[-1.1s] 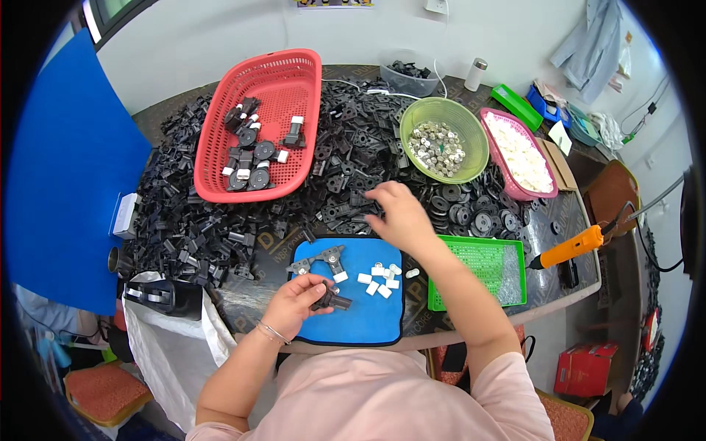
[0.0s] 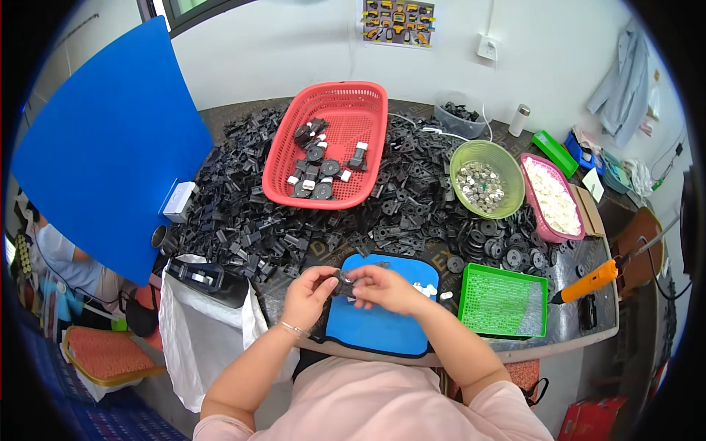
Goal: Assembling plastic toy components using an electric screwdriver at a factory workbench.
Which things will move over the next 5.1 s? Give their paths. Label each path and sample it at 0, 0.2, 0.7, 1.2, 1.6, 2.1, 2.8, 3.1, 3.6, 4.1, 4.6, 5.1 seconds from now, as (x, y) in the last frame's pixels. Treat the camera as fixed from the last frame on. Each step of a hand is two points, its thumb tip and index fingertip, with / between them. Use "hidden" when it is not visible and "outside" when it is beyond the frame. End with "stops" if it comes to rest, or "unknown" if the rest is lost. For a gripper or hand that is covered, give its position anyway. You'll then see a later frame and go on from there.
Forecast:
black plastic housing: (344, 286) (376, 288) (403, 299) (373, 316) (371, 325) (388, 326) (386, 322) (386, 326) (385, 332) stops
black plastic housing: hidden hidden hidden (358, 325) (360, 329) (376, 318) (371, 312) (367, 309) (365, 313) (370, 312) (375, 312) (376, 313)
black plastic cover plate with holes: hidden hidden hidden hidden hidden hidden hidden hidden hidden (410, 288) (396, 314) (385, 315)
left hand: (334, 280)/(336, 273) (342, 256)/(342, 252) (315, 250)/(313, 246) (357, 338)/(360, 321) (356, 334)/(363, 314) (364, 312)/(378, 306) (358, 310)/(365, 298) (349, 307)/(356, 297) (348, 309)/(355, 300) (353, 309)/(359, 300) (362, 306)/(371, 299) (365, 307)/(374, 300)
right hand: (352, 291)/(345, 283) (387, 290)/(384, 284) (416, 302)/(411, 297) (387, 312)/(384, 302) (386, 324)/(386, 312) (400, 328)/(401, 314) (399, 326)/(402, 315) (405, 338)/(403, 336) (418, 252)/(416, 244) (415, 297)/(417, 281) (403, 316)/(399, 302) (393, 324)/(398, 309)

